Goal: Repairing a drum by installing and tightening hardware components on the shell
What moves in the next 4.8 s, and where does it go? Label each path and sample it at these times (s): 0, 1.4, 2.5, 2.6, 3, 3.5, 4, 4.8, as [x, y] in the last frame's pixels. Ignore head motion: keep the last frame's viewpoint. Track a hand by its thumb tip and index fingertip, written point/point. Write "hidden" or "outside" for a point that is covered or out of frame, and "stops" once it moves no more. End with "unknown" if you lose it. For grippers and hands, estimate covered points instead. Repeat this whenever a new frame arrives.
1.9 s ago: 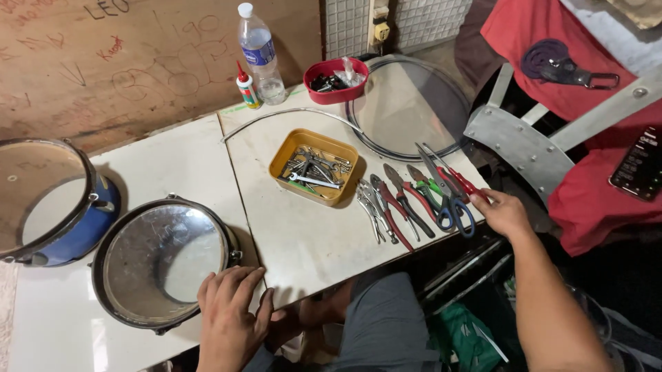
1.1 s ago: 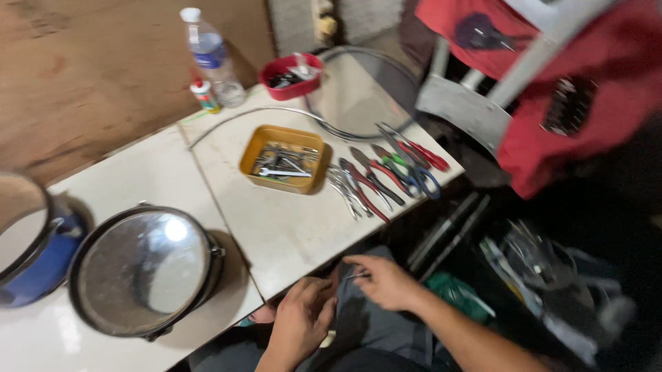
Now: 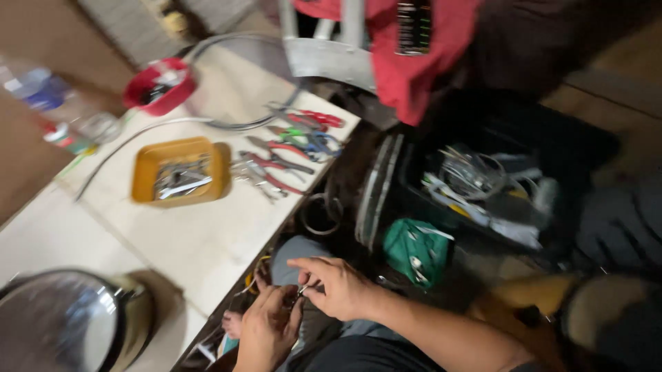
cream drum with black rim and clear head: [67, 325] [67, 325] [67, 325] [67, 325] [67, 325] [67, 325] [67, 325] [50, 336]
silver combination wrench: [185, 188] [185, 188] [185, 188] [188, 188] [155, 291] outside outside outside
small T-shaped metal drum key: [301, 291] outside outside stops
left hand: [300, 301]/[295, 289] outside outside outside outside outside/[139, 358] outside/[117, 362] outside
right hand: [307, 290]/[289, 263] [98, 308]/[89, 265] [196, 188]/[201, 183] [198, 186]/[204, 181] [166, 265]/[146, 272] [123, 319]/[106, 315] [108, 340]/[95, 332] [104, 345]/[94, 332]

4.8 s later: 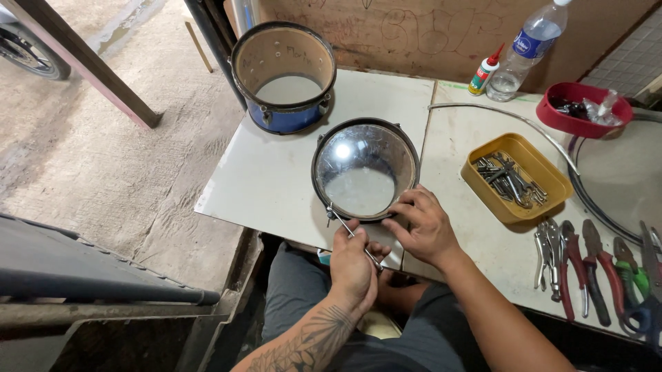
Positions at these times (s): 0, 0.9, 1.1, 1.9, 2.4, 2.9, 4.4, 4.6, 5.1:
cream drum with black rim and clear head: [365, 172] [360, 166] [358, 165] [358, 161] [356, 160] [352, 168] [361, 182] stops
silver combination wrench: [354, 237] [337, 232] [337, 226] [337, 221] [360, 216] [390, 227] [343, 194] [355, 229] [344, 225]
small T-shaped metal drum key: [330, 214] [339, 214] [343, 213] [345, 209] hidden hidden [345, 208] stops
left hand: [358, 232]/[360, 222] [336, 248]/[340, 234] [330, 249]/[335, 235] [326, 243]/[322, 239] [341, 226]/[347, 204] [364, 221]/[367, 218] [342, 208]/[332, 210] [351, 248]/[353, 246] [338, 241]/[341, 225]
right hand: [384, 220]/[392, 209] [405, 184]/[411, 155] [398, 178]/[401, 147] [398, 173]/[423, 147] [377, 199]/[405, 187] [384, 193]/[402, 172] [388, 185]/[394, 173] [386, 191]/[426, 165] [390, 191]/[424, 172]

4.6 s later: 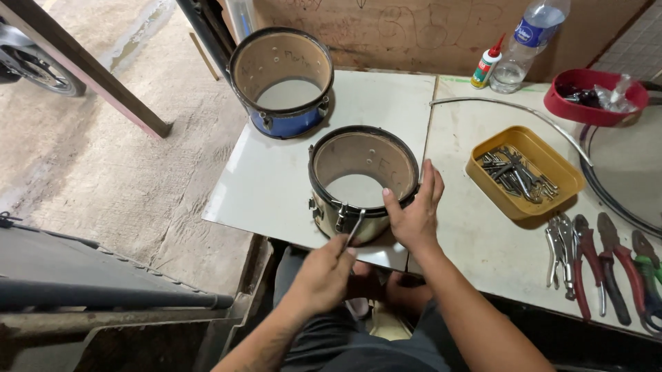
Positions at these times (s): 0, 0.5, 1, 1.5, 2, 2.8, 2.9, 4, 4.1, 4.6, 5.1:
cream drum with black rim and clear head: [363, 182] [366, 182] [366, 182] [363, 184] [363, 183] [373, 169] [373, 168] [358, 163] [356, 164] [343, 169] [348, 165]
silver combination wrench: [353, 231] [341, 227] [340, 226] [326, 219] [324, 217] [305, 180] [305, 179] [319, 173] [322, 176] [332, 178] [311, 177]
small T-shaped metal drum key: [342, 211] [342, 211] [346, 209] [350, 213] [349, 211] [337, 185] stops
left hand: [352, 251]/[356, 248] [339, 244]/[343, 227] [335, 238]/[342, 232] [307, 230]/[311, 214] [289, 230]/[301, 219] [281, 172]/[275, 168] [284, 168]/[275, 164] [313, 135]/[313, 136] [326, 134]/[325, 138] [369, 157]/[362, 160] [403, 157]/[386, 169]
right hand: [388, 191]/[429, 162] [391, 191]/[427, 170] [389, 189]/[426, 167] [392, 196]/[417, 161] [394, 197]/[399, 190] [382, 191]/[436, 177] [381, 192]/[437, 180] [377, 179]/[414, 147] [377, 178]/[411, 145] [373, 177]/[398, 140] [378, 190]/[394, 147]

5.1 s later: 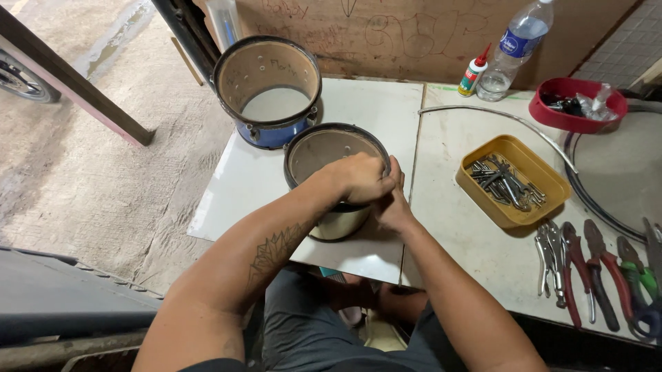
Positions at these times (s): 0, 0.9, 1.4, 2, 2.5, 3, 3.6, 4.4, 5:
cream drum with black rim and clear head: [337, 179] [337, 183] [338, 191] [355, 200] [357, 198] [351, 201] [348, 203] [348, 203] [354, 199]
silver combination wrench: [299, 195] [251, 195] hidden hidden [253, 237] [285, 240] [308, 236] [308, 260] [293, 242]
small T-shaped metal drum key: [322, 204] [322, 198] [287, 185] [313, 221] [324, 225] stops
left hand: [394, 175]/[376, 185] [318, 212]/[316, 203] [294, 194]/[294, 181] [316, 226]/[322, 216] [322, 229]/[325, 224] [265, 185]/[294, 187] [271, 232]/[288, 233] [305, 273]/[299, 268] [258, 248]/[266, 249]
right hand: [368, 204]/[383, 160] [351, 204]/[397, 187] [381, 173]/[387, 149] [385, 160]/[370, 140] [381, 153]/[376, 132] [356, 166]/[353, 151] [343, 231]/[340, 217] [333, 235]/[322, 217] [368, 210]/[413, 185]

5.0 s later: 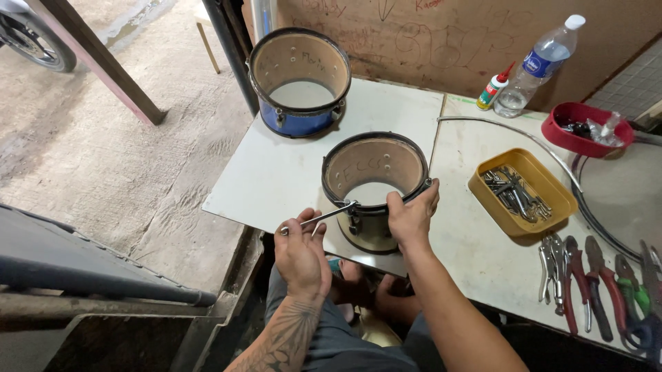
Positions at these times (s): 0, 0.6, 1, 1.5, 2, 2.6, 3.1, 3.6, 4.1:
cream drum with black rim and clear head: [375, 188] [376, 187] [369, 185] [371, 183] [365, 183] [358, 185] [359, 184] [358, 185] [353, 185]
silver combination wrench: [320, 218] [318, 205] [326, 191] [336, 190] [355, 196] [361, 202] [361, 204] [330, 204] hidden
left hand: [286, 219]/[293, 222] [293, 194]/[285, 199] [315, 160]/[309, 166] [348, 148]/[340, 152] [384, 163]/[377, 162] [405, 154]/[394, 167] [416, 148]/[405, 171] [376, 162]/[372, 179] [366, 210]/[359, 207]
right hand: [390, 199]/[434, 181] [391, 195]/[431, 178] [388, 192]/[424, 172] [388, 191]/[423, 168] [389, 186]/[413, 156] [389, 181]/[396, 157] [383, 198]/[396, 154] [382, 193]/[408, 150] [372, 203]/[407, 179]

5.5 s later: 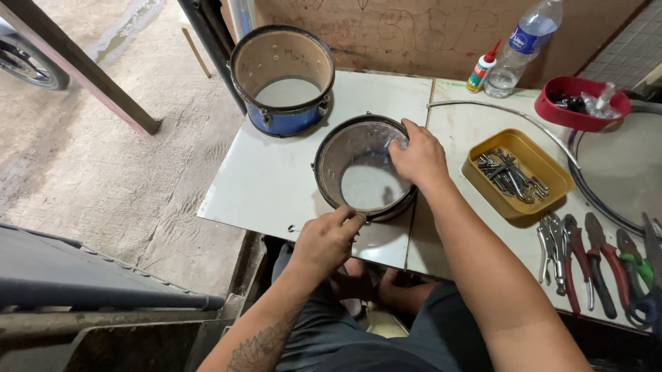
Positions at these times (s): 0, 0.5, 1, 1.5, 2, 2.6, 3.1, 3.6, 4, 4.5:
cream drum with black rim and clear head: [366, 168] [366, 168] [370, 170] [370, 170] [370, 170] [369, 168] [363, 160] [364, 157] [362, 157] [354, 158]
silver combination wrench: [296, 228] [312, 237] [333, 248] [368, 243] [370, 246] [350, 242] [309, 213] [306, 205] [310, 203] [327, 190]
small T-shaped metal drum key: hidden [361, 219] [363, 220] [363, 220] [363, 220] [363, 218] [341, 204] [338, 201] [336, 202] [343, 205]
left hand: [354, 226]/[362, 221] [364, 225]/[354, 206] [322, 225]/[333, 222] [355, 266]/[359, 257] [367, 261]/[378, 269] [340, 263]/[345, 257] [285, 216]/[285, 214] [272, 197]/[276, 199] [285, 186]/[279, 190] [320, 162]/[315, 157]
right hand: [393, 144]/[405, 122] [394, 144]/[404, 122] [388, 232]/[381, 224] [384, 237]/[386, 223] [373, 223]/[378, 217] [386, 197]/[434, 167] [362, 197]/[421, 173] [358, 193]/[419, 174] [361, 195]/[417, 172] [372, 190]/[412, 153]

